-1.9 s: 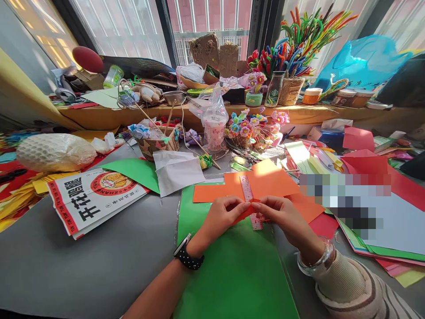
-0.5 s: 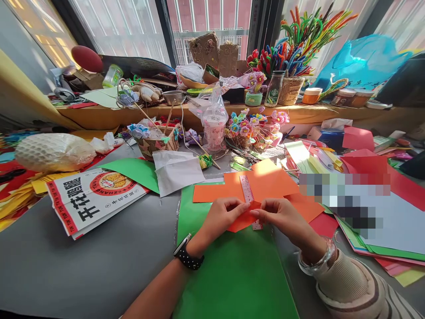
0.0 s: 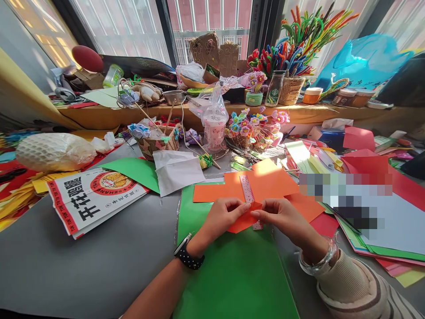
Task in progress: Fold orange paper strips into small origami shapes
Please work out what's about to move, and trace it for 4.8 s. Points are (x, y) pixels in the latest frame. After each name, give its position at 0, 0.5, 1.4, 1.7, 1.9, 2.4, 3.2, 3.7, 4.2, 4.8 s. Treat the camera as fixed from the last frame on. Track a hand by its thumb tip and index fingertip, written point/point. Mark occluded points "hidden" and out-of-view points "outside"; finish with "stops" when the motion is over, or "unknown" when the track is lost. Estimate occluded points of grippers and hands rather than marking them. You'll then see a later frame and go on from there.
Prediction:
left hand: (251, 205)/(248, 218) (250, 205)/(248, 216) (250, 205)/(248, 218) (250, 206)/(248, 218) (250, 205)/(248, 217) (251, 205)/(247, 217) (251, 207)/(252, 212) (247, 201)/(250, 207) (244, 198)/(248, 206) (245, 198)/(248, 207)
right hand: (254, 211)/(255, 220) (253, 208)/(261, 221) (252, 210)/(254, 220) (253, 211)/(252, 219) (252, 209)/(253, 219) (251, 206)/(258, 220) (257, 200)/(254, 202) (255, 206)/(249, 201) (254, 208)/(245, 201) (251, 208)/(245, 204)

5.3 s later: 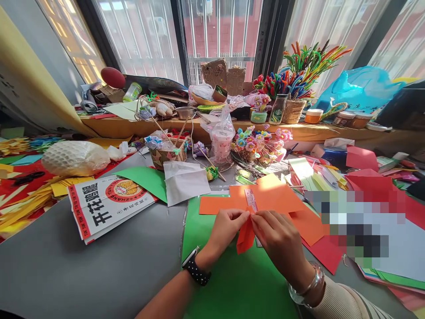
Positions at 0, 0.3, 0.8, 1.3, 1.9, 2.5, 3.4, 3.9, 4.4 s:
right hand: (255, 218)/(254, 223) (255, 220)/(252, 222) (255, 221)/(252, 222) (257, 220)/(252, 222) (258, 215)/(251, 214) (257, 217)/(251, 216) (260, 216)/(250, 210) (258, 215)/(253, 215) (261, 215)/(251, 210)

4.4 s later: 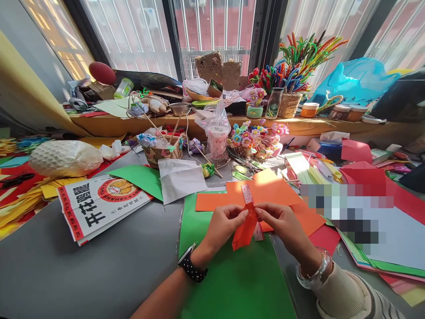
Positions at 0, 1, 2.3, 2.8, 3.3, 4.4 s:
orange paper strip: (244, 229) (246, 229) (243, 219) (248, 216) (253, 212) (251, 216)
left hand: (250, 212)/(252, 215) (249, 212)/(253, 216) (245, 205)/(248, 207) (244, 205)/(247, 203) (243, 206)/(241, 205) (248, 208)/(248, 211)
right hand: (256, 210)/(247, 206) (253, 213)/(248, 208) (253, 210)/(250, 213) (253, 218)/(251, 212) (259, 210)/(256, 213) (254, 213)/(251, 213)

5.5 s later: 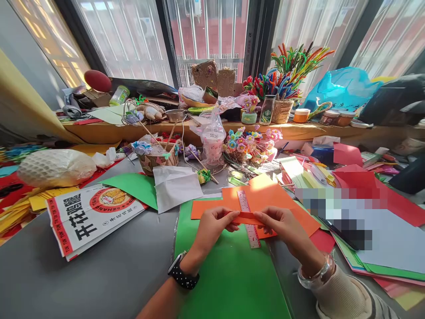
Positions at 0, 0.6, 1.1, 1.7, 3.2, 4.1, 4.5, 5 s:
orange paper strip: (248, 218) (247, 216) (246, 221) (245, 220) (242, 223) (217, 182) (217, 182) (218, 186)
left hand: (239, 212)/(239, 219) (240, 213)/(239, 214) (243, 213)/(243, 219) (243, 218)/(242, 218) (240, 219)/(238, 226) (214, 181)/(215, 183) (215, 183)/(215, 175) (223, 228)/(221, 201)
right hand: (256, 213)/(257, 223) (258, 211)/(258, 221) (252, 221)/(250, 224) (251, 222)/(249, 223) (247, 223)/(246, 233) (247, 220)/(247, 230) (245, 222)/(246, 233) (246, 225)/(242, 217)

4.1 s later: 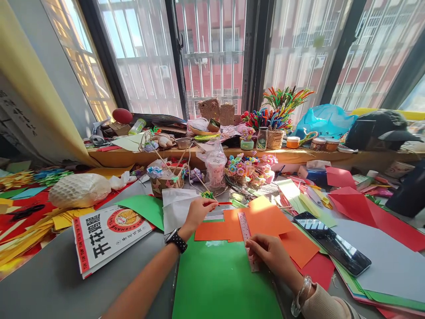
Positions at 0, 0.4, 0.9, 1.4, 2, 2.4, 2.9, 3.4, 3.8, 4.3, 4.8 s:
orange paper strip: (212, 231) (212, 231) (212, 231) (219, 226) (232, 245) (241, 232) (250, 223) (241, 225) (239, 222) (238, 220) (251, 244)
left hand: (217, 203)/(218, 205) (218, 204)/(218, 197) (225, 250)/(224, 223) (218, 236)/(217, 217) (236, 237)/(238, 233) (233, 229)/(235, 228) (246, 223)/(248, 226) (236, 216)/(243, 222) (238, 218)/(243, 220) (238, 219)/(242, 219) (252, 235)/(257, 239)
right hand: (247, 241)/(248, 252) (246, 243)/(247, 255) (247, 247)/(244, 239) (246, 247)/(242, 241) (248, 241)/(246, 237) (254, 232)/(250, 233) (258, 228)/(253, 219) (265, 238)/(249, 223) (262, 238)/(247, 225) (257, 241)/(243, 227) (257, 230)/(250, 234)

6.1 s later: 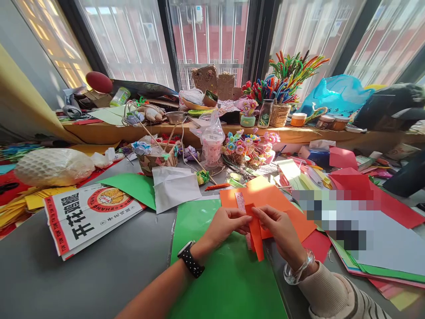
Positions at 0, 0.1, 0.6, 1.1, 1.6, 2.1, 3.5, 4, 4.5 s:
orange paper strip: (256, 232) (253, 223) (252, 220) (252, 217) (252, 217) (252, 235) (251, 214) (245, 209) (244, 205)
left hand: (252, 216)/(254, 222) (249, 210)/(251, 216) (245, 206)/(247, 209) (245, 207)/(248, 209) (245, 207)/(247, 212) (250, 215)/(249, 221) (246, 207)/(245, 214) (240, 201)/(240, 207) (244, 205)/(244, 207)
right hand: (255, 209)/(252, 215) (252, 213)/(249, 216) (249, 216)/(246, 219) (248, 216)/(247, 222) (248, 217)/(249, 224) (254, 211)/(251, 216) (250, 216)/(251, 225) (248, 217)/(251, 225) (260, 206)/(258, 209)

